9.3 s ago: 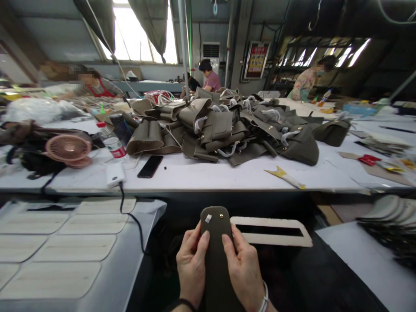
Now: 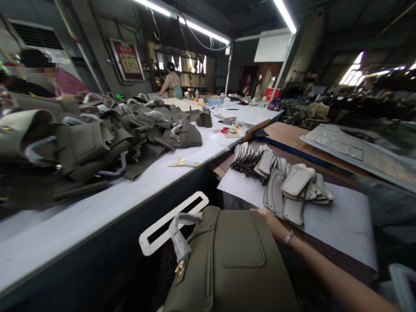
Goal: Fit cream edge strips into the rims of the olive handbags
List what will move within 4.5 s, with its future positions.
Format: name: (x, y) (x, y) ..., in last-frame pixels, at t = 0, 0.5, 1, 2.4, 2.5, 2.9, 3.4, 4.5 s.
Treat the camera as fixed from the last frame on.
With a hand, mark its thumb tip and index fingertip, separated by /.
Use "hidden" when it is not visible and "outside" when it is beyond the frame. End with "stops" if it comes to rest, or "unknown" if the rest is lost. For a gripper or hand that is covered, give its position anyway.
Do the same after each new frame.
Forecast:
olive handbag with open bottom: (228, 264) (226, 221) (222, 193) (185, 214) (186, 214) (186, 214) (173, 228) (176, 225)
right hand: (246, 222)/(253, 228) (245, 186)/(240, 195) (244, 180)/(244, 182) (208, 188)/(207, 195) (208, 189)/(207, 195) (212, 188)/(215, 196) (203, 191)/(207, 202) (202, 192)/(211, 201)

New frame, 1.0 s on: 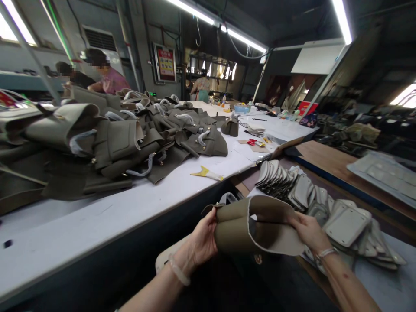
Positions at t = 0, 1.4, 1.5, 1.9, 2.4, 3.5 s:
olive handbag with open bottom: (255, 227) (208, 243) (209, 243) (210, 244) (194, 260) (195, 252)
left hand: (218, 208)/(234, 214) (183, 231)/(188, 236) (182, 234)/(188, 238) (186, 221)/(183, 215) (169, 246)/(169, 252) unknown
right hand: (284, 216)/(281, 217) (234, 214)/(231, 219) (234, 215)/(231, 220) (241, 215)/(241, 224) (229, 216)/(231, 230) (228, 218)/(237, 232)

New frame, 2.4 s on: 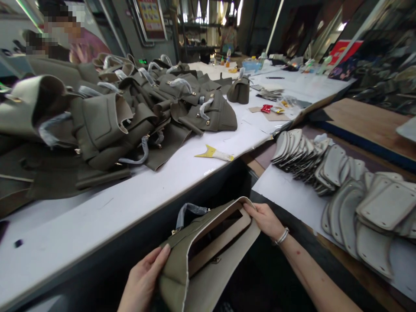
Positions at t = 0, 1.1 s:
olive handbag with open bottom: (205, 256) (206, 243)
right hand: (243, 204)/(245, 216) (242, 206)/(253, 220)

